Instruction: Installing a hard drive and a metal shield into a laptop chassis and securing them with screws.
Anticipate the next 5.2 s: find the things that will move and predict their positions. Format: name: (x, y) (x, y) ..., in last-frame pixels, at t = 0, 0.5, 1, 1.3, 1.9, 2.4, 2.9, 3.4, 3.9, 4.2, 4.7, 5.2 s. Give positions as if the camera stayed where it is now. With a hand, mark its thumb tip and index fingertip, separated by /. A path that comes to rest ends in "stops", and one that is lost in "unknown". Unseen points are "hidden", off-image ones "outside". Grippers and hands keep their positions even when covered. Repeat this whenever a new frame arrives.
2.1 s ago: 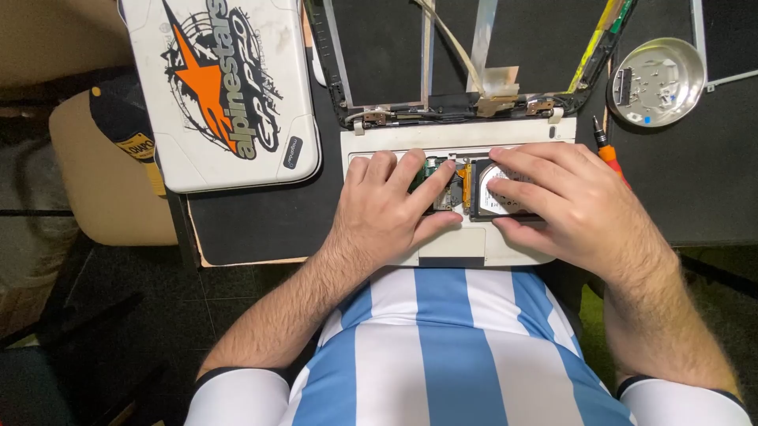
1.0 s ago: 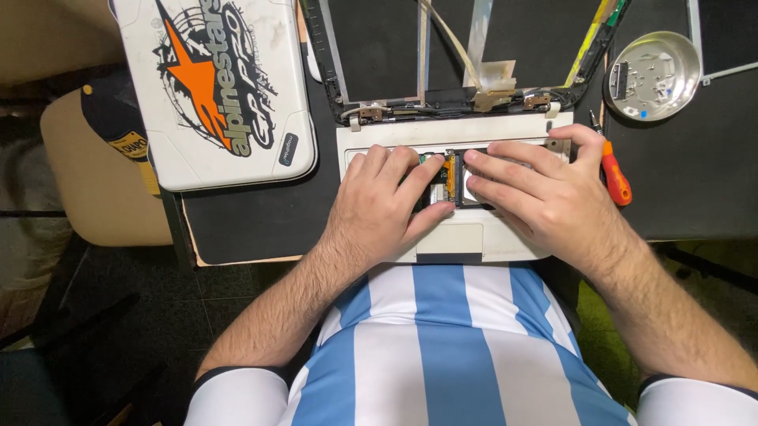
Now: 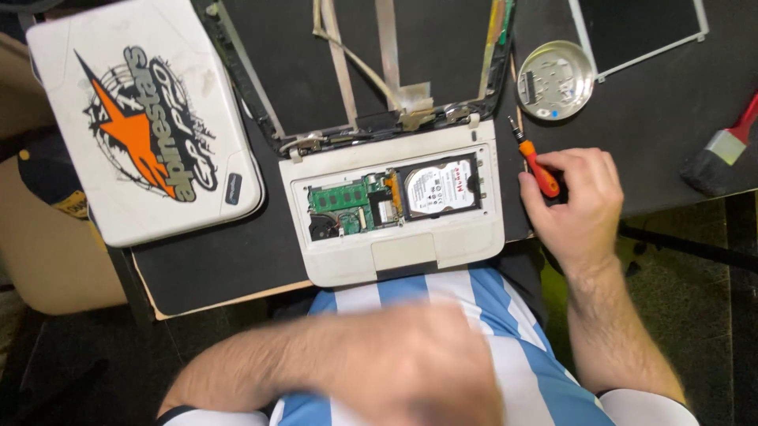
red and orange screwdriver: (534, 162) (535, 159) (567, 168) (632, 127) (647, 87) (637, 87) (625, 79) (625, 73) (627, 74) (607, 123) (551, 176) (549, 175)
right hand: (530, 168)/(544, 160) (526, 162)/(538, 153) (567, 164)/(582, 157) (657, 122)/(637, 112) (672, 88)/(655, 89) (626, 96)/(648, 90) (596, 93)/(630, 79) (593, 88)/(627, 77) (599, 87)/(632, 78) (586, 136)/(615, 123) (534, 193)/(561, 175) (533, 192)/(560, 175)

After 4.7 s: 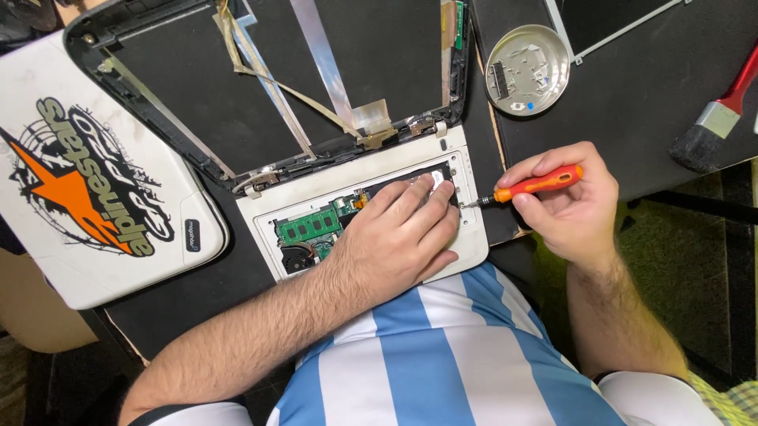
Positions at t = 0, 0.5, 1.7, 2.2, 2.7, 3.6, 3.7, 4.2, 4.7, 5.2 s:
red and orange screwdriver: (527, 187) (525, 187) (477, 212) (478, 213) (472, 208) (464, 207) (469, 210) hidden hidden hidden
right hand: (514, 194)/(541, 172) (513, 192)/(540, 172) (490, 217)/(522, 228) (472, 240)/(527, 233) (532, 211)/(520, 228) (512, 213)/(505, 231) (511, 203)/(517, 231) (526, 210)/(503, 223) (515, 211)/(507, 237) (507, 220)/(500, 235)

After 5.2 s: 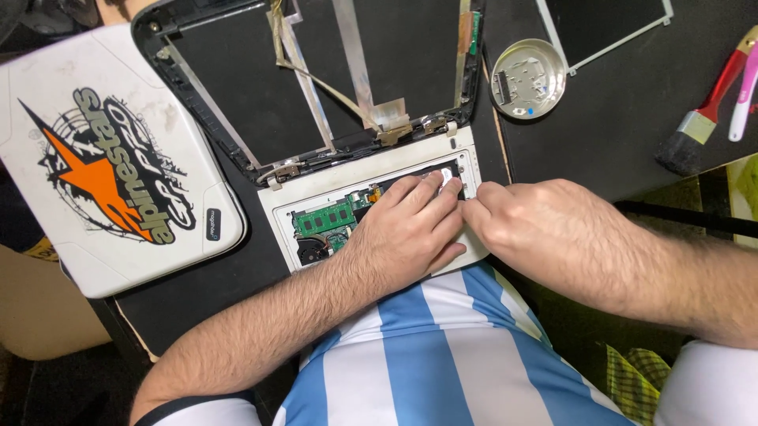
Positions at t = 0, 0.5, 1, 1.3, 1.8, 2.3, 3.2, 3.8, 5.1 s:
red and orange screwdriver: hidden (558, 193) (624, 81) (610, 79) (611, 86) (625, 95) (524, 190) (520, 195) (521, 161)
tiny screw: hidden hidden hidden hidden hidden hidden (456, 208) (444, 209) (460, 172)
left hand: (468, 241)/(457, 205) (467, 245)/(465, 194) (464, 245)/(468, 204) (463, 246)/(467, 204) (462, 247)/(465, 204) (466, 241)/(464, 199) (452, 210)/(455, 205) (455, 212)/(449, 204) (470, 233)/(460, 177)
right hand: (510, 216)/(503, 230) (540, 207)/(540, 190) (622, 69)/(631, 71) (594, 73)/(612, 69) (598, 75)/(612, 75) (610, 82)/(629, 85) (514, 202)/(536, 177) (510, 205)/(532, 181) (504, 159)/(526, 147)

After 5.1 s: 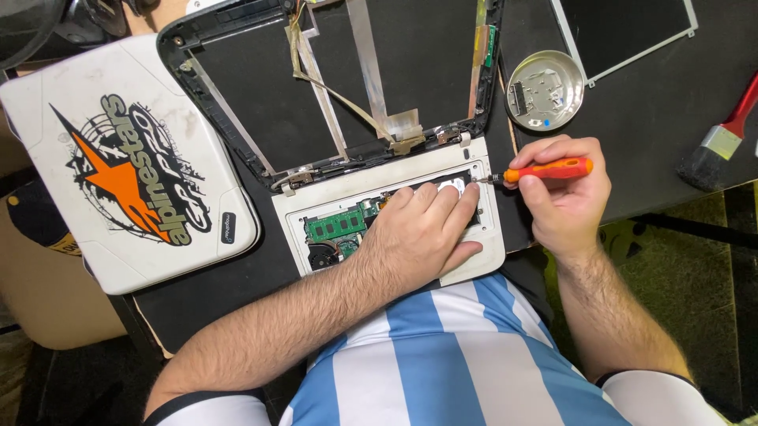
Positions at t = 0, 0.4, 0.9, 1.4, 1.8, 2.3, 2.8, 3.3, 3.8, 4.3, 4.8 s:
red and orange screwdriver: (539, 173) (515, 181) (493, 183) (487, 179) hidden hidden hidden hidden hidden hidden (523, 189)
left hand: (484, 243)/(476, 187) (482, 247)/(476, 186) (479, 248)/(473, 190) (481, 247)/(474, 187) (480, 247)/(472, 193) (481, 246)/(472, 191) (481, 246)/(472, 193) (480, 246)/(470, 194) (480, 245)/(471, 192) (483, 244)/(468, 198) (442, 269)/(439, 274)
right hand: (522, 170)/(545, 159) (494, 190)/(516, 174) (482, 180)/(544, 182) (537, 178)/(523, 186) (481, 178)/(531, 188) (550, 185)/(517, 187) (503, 176)/(527, 186) (544, 181)/(518, 192) (537, 187)/(512, 193) (500, 174)/(512, 178) (481, 203)/(495, 188)

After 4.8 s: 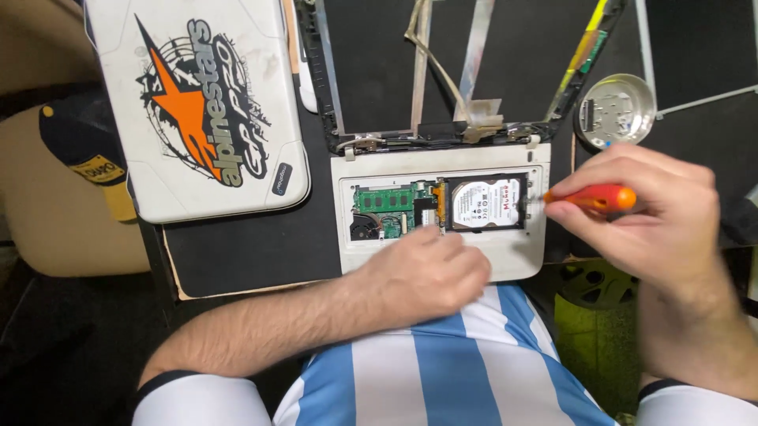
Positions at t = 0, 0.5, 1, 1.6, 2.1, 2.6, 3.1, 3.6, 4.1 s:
red and orange screwdriver: (587, 199) (496, 174) (487, 181) (484, 181) (490, 180) (486, 181) (483, 192) stops
left hand: (477, 265)/(473, 270) (448, 253)/(432, 213) (448, 251)/(428, 204) (448, 251)/(433, 203) (450, 252)/(433, 199) (452, 254)/(434, 199) (451, 254)/(434, 199) (459, 261)/(435, 197) (460, 257)/(436, 200)
right hand: (540, 205)/(558, 193) (470, 182)/(472, 179) (465, 178)/(475, 176) (461, 180)/(471, 180) (468, 176)/(478, 178) (464, 178)/(477, 179) (455, 193)/(475, 187) stops

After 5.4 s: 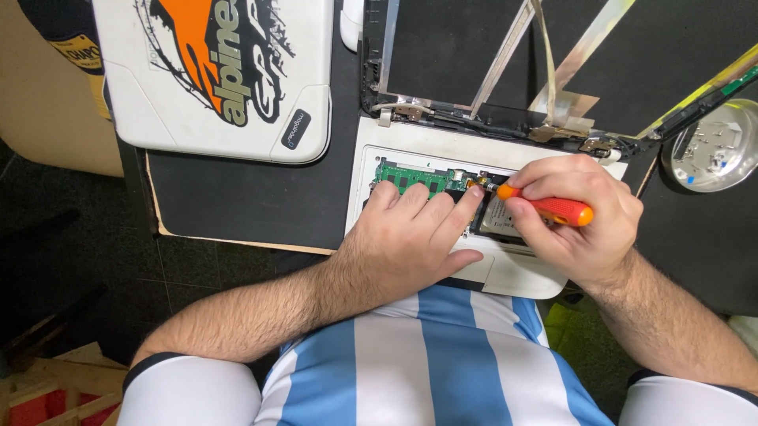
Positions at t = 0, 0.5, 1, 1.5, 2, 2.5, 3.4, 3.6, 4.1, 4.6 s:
red and orange screwdriver: (539, 204) (589, 212) (461, 240) (459, 263) (454, 267) (454, 264) (453, 260) (453, 254) (454, 250) (446, 247)
left hand: (478, 259)/(473, 188) (477, 260)/(474, 196) (472, 264)/(456, 221) (455, 255)/(438, 249) (464, 271)/(428, 253) (467, 268)/(427, 252) (461, 258)/(428, 246) (458, 247)/(428, 239) (460, 245)/(424, 236) (454, 235)/(424, 233)
right hand: (506, 193)/(530, 196) (549, 205)/(562, 215) (488, 242)/(463, 212) (481, 187)/(489, 184) (485, 184)/(482, 187) (480, 182)/(484, 189) (479, 182)/(486, 190) (482, 182)/(483, 192) (483, 201)/(483, 193) (489, 210)/(477, 188)

